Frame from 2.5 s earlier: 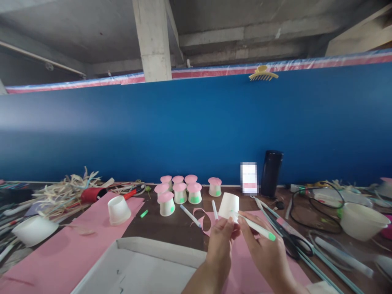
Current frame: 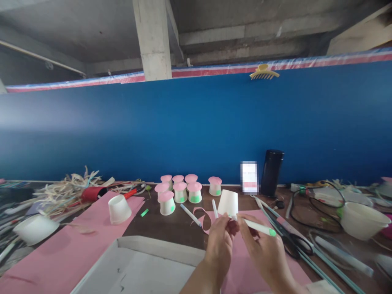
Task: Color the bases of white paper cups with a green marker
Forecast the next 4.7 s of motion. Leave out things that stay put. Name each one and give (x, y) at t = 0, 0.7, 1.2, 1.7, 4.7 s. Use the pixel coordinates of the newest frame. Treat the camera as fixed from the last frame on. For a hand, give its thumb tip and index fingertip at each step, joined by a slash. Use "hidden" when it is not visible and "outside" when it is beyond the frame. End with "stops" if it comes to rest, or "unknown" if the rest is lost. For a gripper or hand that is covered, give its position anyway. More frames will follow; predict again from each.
left hand: (226, 214)/(233, 218) (225, 214)/(225, 215) (216, 209)/(220, 211) (223, 211)/(227, 213) (235, 218)/(235, 230)
right hand: (241, 222)/(238, 218) (239, 224)/(236, 219) (248, 214)/(247, 211) (242, 217)/(244, 218) (245, 223)/(243, 216)

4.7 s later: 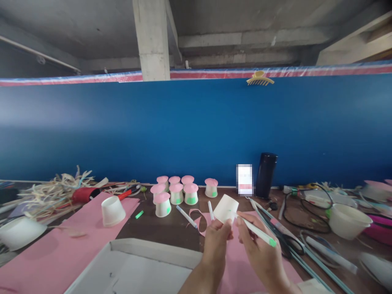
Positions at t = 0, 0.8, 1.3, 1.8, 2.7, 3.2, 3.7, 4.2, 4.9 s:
left hand: (231, 219)/(231, 231) (230, 220)/(230, 230) (224, 217)/(224, 224) (229, 219)/(231, 219) (230, 219)/(232, 222) (229, 219)/(231, 221) (227, 219)/(227, 222) (227, 219)/(226, 222) (224, 218)/(223, 223)

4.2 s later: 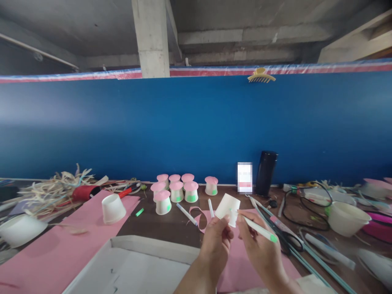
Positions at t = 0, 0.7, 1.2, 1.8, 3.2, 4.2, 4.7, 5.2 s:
left hand: (227, 216)/(226, 219) (224, 216)/(223, 220) (223, 215)/(221, 219) (224, 214)/(225, 209) (228, 218)/(226, 213) stops

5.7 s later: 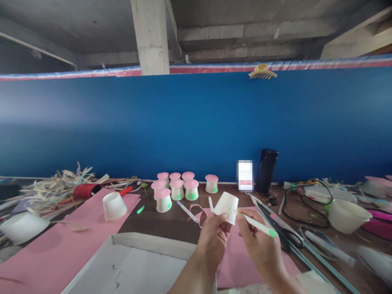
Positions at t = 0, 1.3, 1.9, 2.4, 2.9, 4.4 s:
white paper cup: (227, 207) (226, 206) (226, 205) (224, 204) (222, 203) (217, 199)
left hand: (226, 214)/(225, 210) (225, 214)/(222, 210) (227, 214)/(223, 207) (225, 213)/(221, 206) (225, 212)/(221, 205) (218, 209)/(213, 208)
right hand: (241, 218)/(238, 213) (240, 218)/(239, 213) (241, 217)/(240, 212) (239, 219)/(236, 214) (237, 219)/(236, 216) (244, 209)/(242, 207)

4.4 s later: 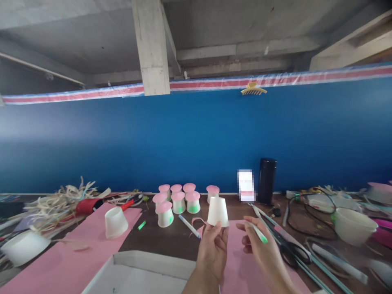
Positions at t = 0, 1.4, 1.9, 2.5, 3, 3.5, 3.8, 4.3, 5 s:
white paper cup: (218, 212) (228, 214) (224, 212) stops
white marker with green end: (258, 233) (258, 229) (262, 246) (255, 244) stops
left hand: (220, 223)/(215, 221) (228, 226)/(225, 226) (229, 225)/(227, 229) (233, 228)/(233, 227) (233, 228)/(234, 230) (228, 225)/(228, 222) (229, 224)/(229, 223) (230, 226)/(231, 221) (235, 229)/(234, 229)
right hand: (245, 222)/(244, 219) (244, 221)/(245, 217) (246, 235)/(241, 220) (238, 237)/(234, 228) (239, 237)/(235, 228) (241, 235)/(237, 221) (238, 240)/(233, 223) (238, 240)/(233, 225) (238, 237)/(234, 228)

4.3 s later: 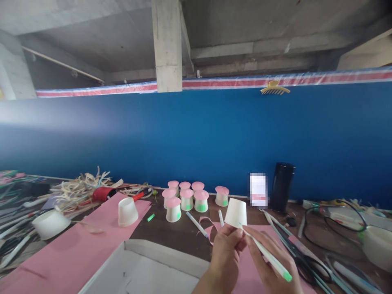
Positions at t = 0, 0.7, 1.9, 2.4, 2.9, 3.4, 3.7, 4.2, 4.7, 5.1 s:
white marker with green end: (268, 256) (271, 254) (270, 249) stops
left hand: (242, 229)/(244, 225) (248, 234)/(247, 234) (245, 233)/(246, 240) (247, 232)/(248, 240) (248, 232)/(247, 243) (247, 233)/(245, 241) (246, 232)/(244, 242) (247, 232)/(247, 240) (246, 234)/(245, 242) (246, 232)/(246, 239)

